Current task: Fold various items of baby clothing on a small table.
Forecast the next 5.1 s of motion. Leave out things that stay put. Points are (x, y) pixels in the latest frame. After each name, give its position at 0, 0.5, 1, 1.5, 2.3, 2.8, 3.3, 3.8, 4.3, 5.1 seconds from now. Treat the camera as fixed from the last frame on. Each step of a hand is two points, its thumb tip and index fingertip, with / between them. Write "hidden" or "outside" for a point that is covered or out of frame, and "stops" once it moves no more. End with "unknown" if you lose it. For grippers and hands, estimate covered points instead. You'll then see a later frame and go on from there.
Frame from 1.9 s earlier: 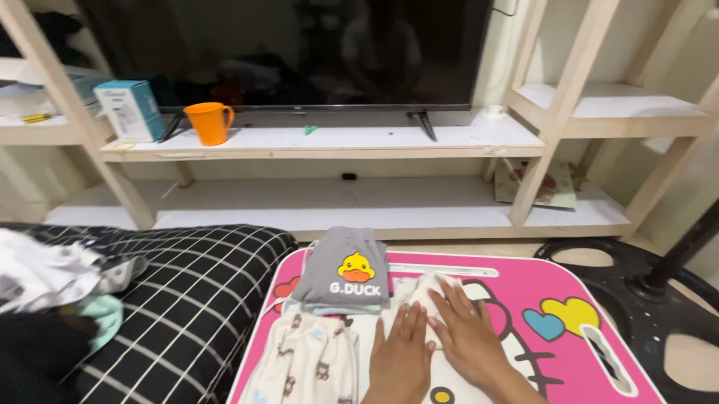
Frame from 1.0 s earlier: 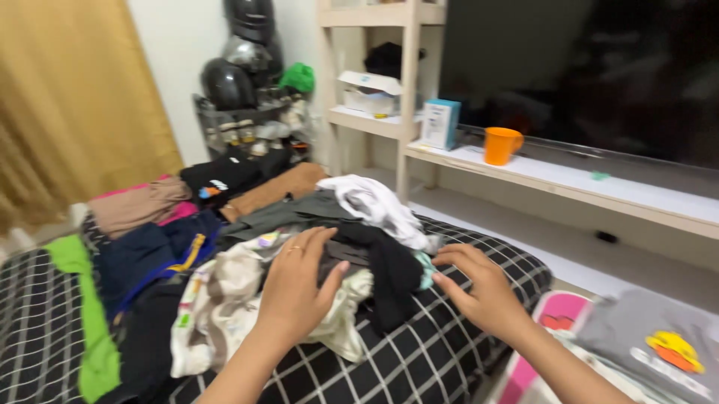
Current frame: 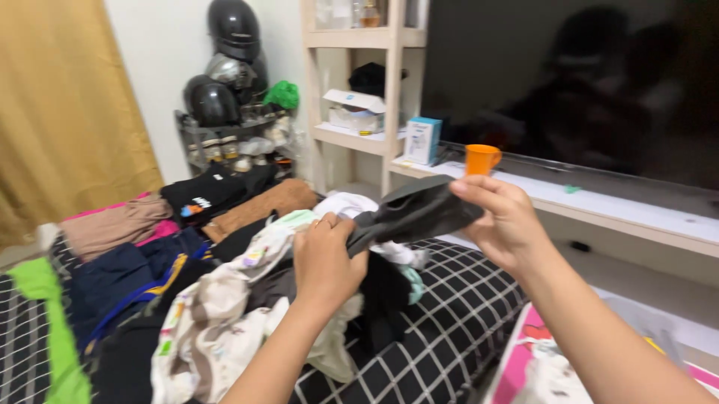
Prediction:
dark grey baby shorts: (413, 211) (540, 320) (562, 357) (660, 374) (635, 392) (617, 363) (617, 354) (621, 379) (628, 389) outside
left hand: (363, 243)/(355, 234) (525, 252)/(531, 276) (546, 274)/(567, 302) outside/(613, 362) (610, 340)/(565, 308) (567, 322)/(579, 309) (573, 300)/(545, 280) (565, 305)/(582, 303) (627, 320)/(621, 303) (535, 369)/(535, 368)
right hand: (463, 187)/(457, 185) (628, 358)/(614, 299) (637, 379)/(635, 328) (686, 346)/(668, 332) outside/(704, 344) (689, 352)/(698, 328) (659, 317)/(703, 338) (660, 354)/(625, 330) (623, 308)/(652, 286) (707, 384)/(680, 400)

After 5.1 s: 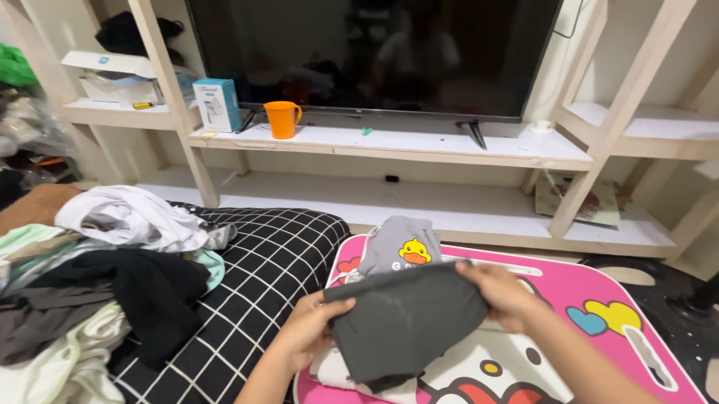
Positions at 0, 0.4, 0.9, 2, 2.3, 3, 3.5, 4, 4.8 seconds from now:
dark grey baby shorts: (404, 320) (413, 331) (404, 327) (356, 273) (357, 343) (328, 369) stops
cream bear-print baby shirt: hidden hidden hidden outside outside outside outside outside (61, 153)
left hand: (351, 302)/(355, 300) (378, 332)/(369, 301) (426, 363)/(383, 295) (375, 307)/(344, 248) (325, 357)/(338, 346) (366, 377)/(349, 325) (267, 304)/(231, 241) outside outside
right hand: (461, 263)/(452, 280) (463, 302)/(453, 297) (435, 329)/(427, 296) (390, 274)/(393, 259) (388, 377)/(376, 363) (368, 361)/(355, 317) (306, 268)/(304, 204) (30, 316)/(13, 291) (165, 18)/(159, 18)

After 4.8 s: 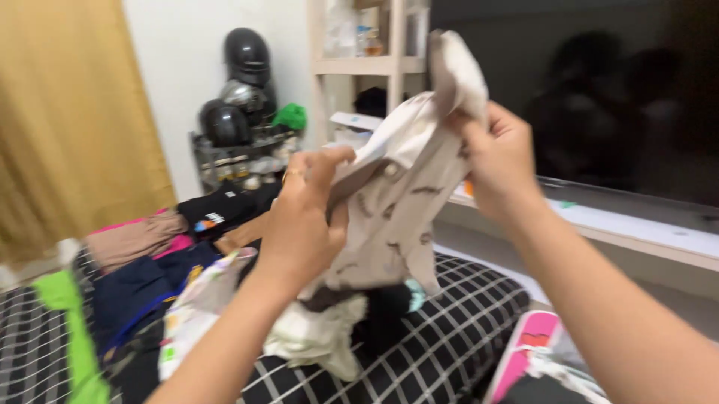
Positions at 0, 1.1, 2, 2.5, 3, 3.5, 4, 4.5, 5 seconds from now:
cream bear-print baby shirt: (391, 196) (618, 371) (608, 376) (590, 397) outside outside outside outside outside
left hand: (341, 205)/(345, 155) (595, 257)/(587, 235) (493, 274)/(496, 279) (512, 283)/(497, 285) (552, 312)/(515, 323) (529, 296)/(517, 299) (634, 350)/(620, 382) (634, 355)/(621, 377) (644, 371)/(643, 367)
right hand: (451, 114)/(444, 113) (694, 314)/outside outside/(716, 306) outside (714, 394)/(717, 386) outside (691, 391)/(691, 388) outside (677, 401)/(680, 392)

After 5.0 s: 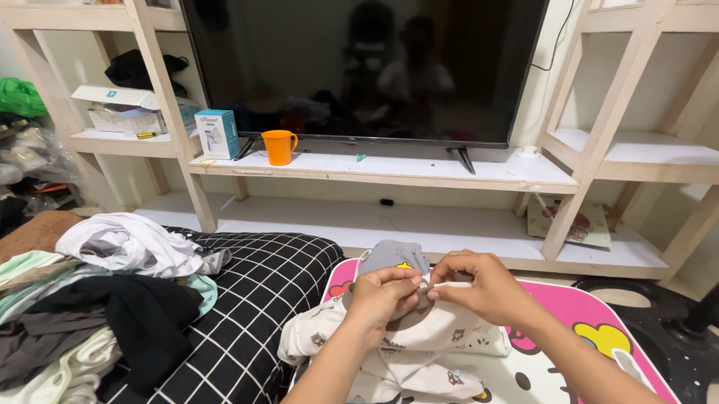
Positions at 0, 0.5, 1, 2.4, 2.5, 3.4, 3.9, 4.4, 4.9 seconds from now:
cream bear-print baby shirt: (404, 346) (405, 344) (404, 346) (408, 352) (407, 352) (403, 348) (410, 335) (403, 279) (448, 242)
left hand: (417, 280)/(418, 277) (420, 275)/(423, 271) (423, 286)/(426, 278) (426, 297)/(411, 278) (426, 297)/(410, 278) (424, 294)/(407, 281) (369, 313)/(367, 296) (315, 223)/(319, 215) (324, 90)/(320, 84)
right hand: (434, 295)/(436, 287) (433, 288)/(434, 275) (437, 288)/(440, 282) (435, 298)/(430, 297) (435, 298)/(429, 301) (435, 287)/(429, 284) (462, 277)/(457, 269) (503, 206)/(496, 196) (613, 115)/(605, 118)

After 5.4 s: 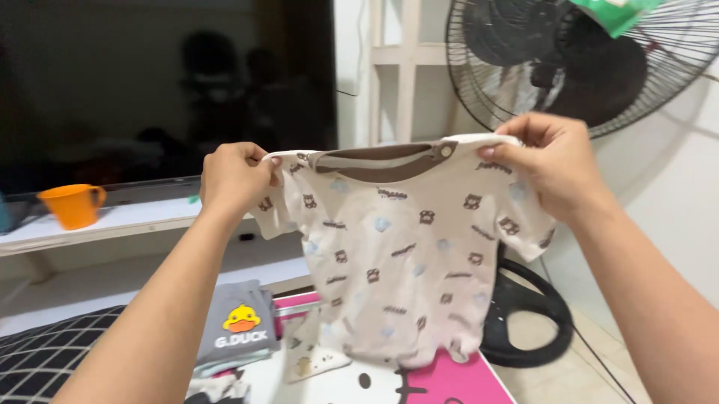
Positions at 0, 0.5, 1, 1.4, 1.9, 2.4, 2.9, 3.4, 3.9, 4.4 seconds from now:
cream bear-print baby shirt: (399, 252) (332, 334) (322, 368) (320, 370) (315, 362) (316, 353) (324, 354) (328, 368) (323, 367) (321, 364)
left hand: (274, 159)/(271, 167) (234, 283)/(237, 267) outside outside outside (206, 371)/(202, 389) (202, 395)/outside (230, 391)/(228, 365) outside/(211, 390) (222, 403)/(208, 375)
right hand: (490, 150)/(492, 141) (313, 367)/(319, 355) (379, 348)/(371, 341) (447, 390)/(435, 374) (460, 334)/(455, 337) (406, 327)/(405, 316) (426, 357)/(415, 341) (286, 376)/(292, 360) (303, 393)/(288, 388) (349, 333)/(340, 323)

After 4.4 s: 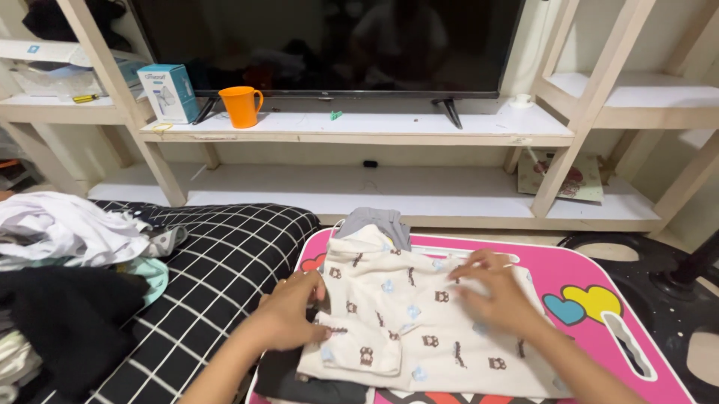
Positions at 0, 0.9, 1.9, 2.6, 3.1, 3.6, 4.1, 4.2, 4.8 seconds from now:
cream bear-print baby shirt: (425, 320) (436, 320) (434, 341) (424, 337) (422, 332) (427, 336) (394, 334) (392, 334) (376, 334)
left hand: (326, 329)/(315, 299) (340, 257)/(331, 257) (337, 321)/(348, 312) (329, 299)/(311, 301) (319, 289)/(306, 295) outside/(485, 331) (457, 327)/(445, 322) (442, 337)/(421, 322) (474, 383)/(425, 309)
right hand: (460, 296)/(451, 281) (555, 297)/(551, 287) (399, 343)/(382, 323) (505, 304)/(526, 299) (518, 305)/(535, 309) (529, 318)/(551, 305) (471, 291)/(464, 309) (483, 300)/(482, 308) (436, 293)/(451, 281)

